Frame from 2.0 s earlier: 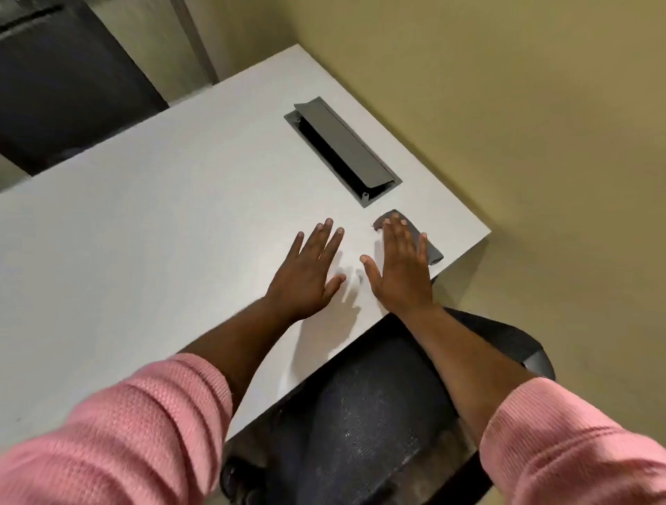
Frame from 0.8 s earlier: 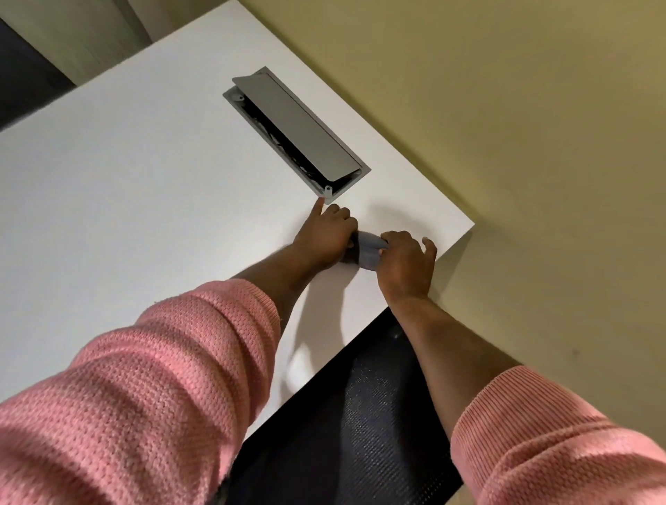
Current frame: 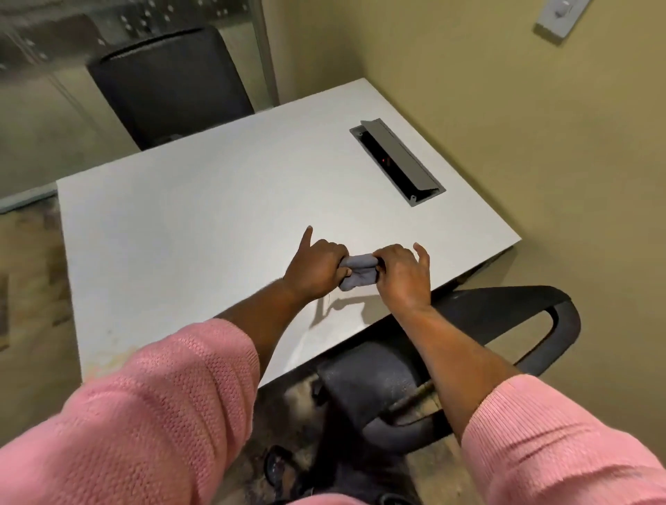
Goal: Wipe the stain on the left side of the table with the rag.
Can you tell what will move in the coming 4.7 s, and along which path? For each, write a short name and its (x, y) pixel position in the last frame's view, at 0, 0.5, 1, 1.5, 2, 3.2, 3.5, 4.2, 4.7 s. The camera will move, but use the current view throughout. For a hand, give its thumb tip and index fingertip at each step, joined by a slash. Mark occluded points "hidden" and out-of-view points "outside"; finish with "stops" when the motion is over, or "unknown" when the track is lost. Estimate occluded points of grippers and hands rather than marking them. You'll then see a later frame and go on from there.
grey cleaning rag: (360, 271) (236, 354) (158, 419) (180, 406) (184, 390) (182, 376) (175, 364) (175, 354) (172, 352)
left hand: (343, 265)/(338, 266) (220, 344)/(218, 344) (146, 406)/(156, 406) (171, 401)/(168, 390) (213, 400)/(204, 370) (211, 377)/(191, 355) (206, 362)/(183, 346) (203, 379)/(174, 374) (209, 400)/(177, 392)
right hand: (388, 268)/(377, 262) (270, 336)/(258, 327) (204, 390)/(185, 374) (216, 389)/(201, 376) (229, 352)/(222, 334) (229, 347)/(213, 327) (229, 346)/(214, 326) (203, 340)/(206, 316) (173, 365)/(177, 335)

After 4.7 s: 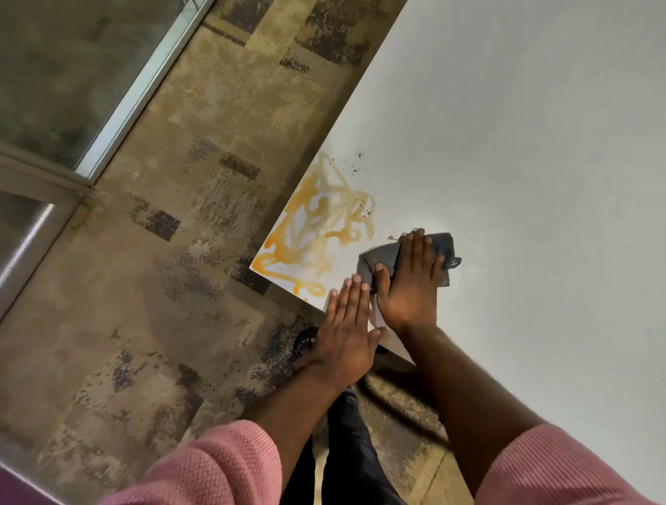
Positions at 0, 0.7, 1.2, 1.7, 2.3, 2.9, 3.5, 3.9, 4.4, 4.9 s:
grey cleaning rag: (407, 260) (370, 243) (359, 267) (357, 291) (320, 263) (293, 247) (300, 267) (292, 252) (314, 247) (364, 229)
left hand: (378, 327)/(361, 285) (352, 322)/(334, 284) (358, 294)/(349, 256) (369, 308)/(371, 272) (329, 271)/(310, 238) (298, 257)/(287, 224) (311, 279)/(294, 247) (300, 261)/(283, 233) (327, 257)/(314, 227) (376, 245)/(361, 210)
right hand: (386, 263)/(411, 236) (354, 256)/(366, 221) (393, 286)/(400, 252) (401, 288)/(413, 255) (383, 282)/(392, 249) (378, 277)/(388, 243) (382, 281)/(393, 248) (380, 282)/(392, 248) (387, 280)/(393, 249) (397, 278)/(403, 244)

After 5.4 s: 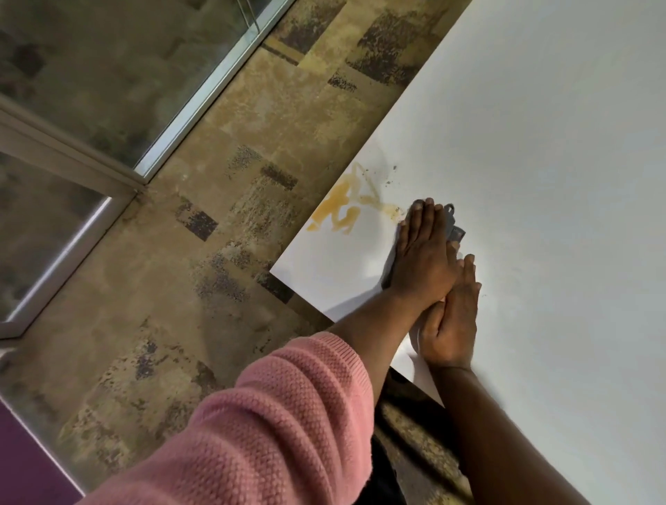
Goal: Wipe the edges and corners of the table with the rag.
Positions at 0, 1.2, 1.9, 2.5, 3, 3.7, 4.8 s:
grey cleaning rag: (433, 230) (498, 294) (417, 206) (369, 184) (353, 173) (367, 199) (313, 226)
left hand: (452, 248)/(434, 211) (357, 289)/(352, 250) (358, 287)/(353, 249) (358, 289)/(353, 250) (358, 288)/(352, 250) (332, 288)/(303, 255) (313, 294)/(293, 261)
right hand: (446, 293)/(460, 263) (466, 306)/(501, 285) (390, 228)/(415, 201) (357, 211)/(368, 179) (349, 203)/(354, 169) (360, 228)/(366, 192) (306, 263)/(306, 224)

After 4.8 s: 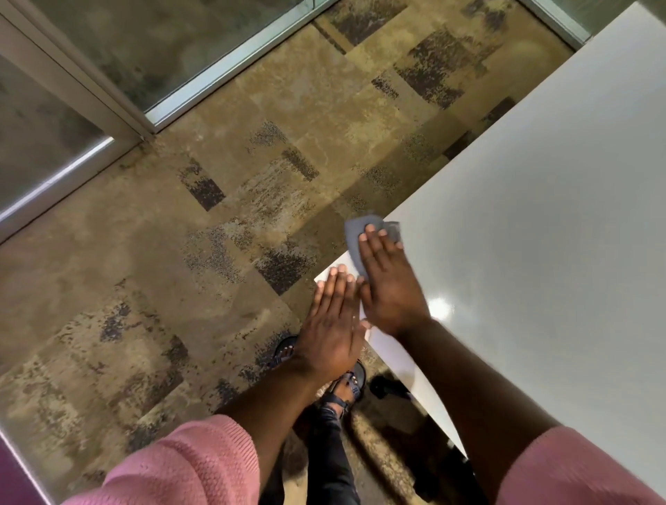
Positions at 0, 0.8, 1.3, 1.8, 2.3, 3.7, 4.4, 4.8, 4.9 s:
grey cleaning rag: (373, 245) (387, 255) (407, 233) (412, 226) (350, 283) (420, 387) (389, 344) (450, 419) (445, 412)
left hand: (358, 316)/(343, 275) (411, 251)/(394, 210) (417, 201)/(405, 187) (423, 198)/(413, 191) (358, 244)/(350, 248) (402, 366)/(360, 353) (370, 319)/(329, 319) (435, 396)/(394, 380) (425, 386)/(386, 370)
right hand: (358, 282)/(364, 241) (424, 287)/(435, 256) stops

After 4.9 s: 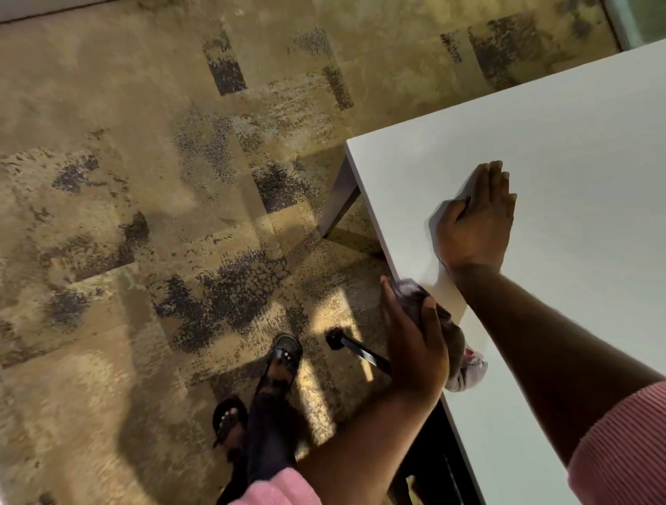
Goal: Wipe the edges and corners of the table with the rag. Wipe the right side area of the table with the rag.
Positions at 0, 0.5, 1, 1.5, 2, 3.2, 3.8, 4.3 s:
grey cleaning rag: (441, 333) (381, 169) (442, 151) (494, 157) (496, 212) outside hidden hidden
left hand: (429, 300)/(387, 276) (360, 128)/(352, 122) (469, 108)/(469, 103) (536, 160)/(547, 124) (508, 184)/(529, 160) outside unknown
right hand: (467, 201)/(493, 166) (464, 202)/(492, 168) (465, 201)/(493, 171) (502, 197)/(535, 170) (534, 236)/(547, 225) outside unknown

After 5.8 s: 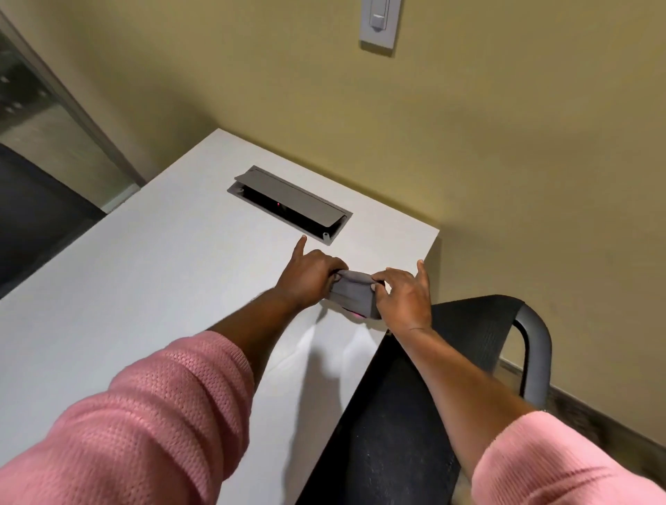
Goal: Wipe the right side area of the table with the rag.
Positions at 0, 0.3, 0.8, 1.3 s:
grey cleaning rag: (354, 294) (371, 279) (377, 268) (373, 264)
left hand: (328, 270)/(342, 269) (353, 253)/(362, 251) (370, 263)/(370, 240) (367, 263)/(362, 237)
right hand: (379, 285)/(376, 280) (394, 266)/(389, 264) (389, 260)/(391, 242) (379, 266)/(391, 239)

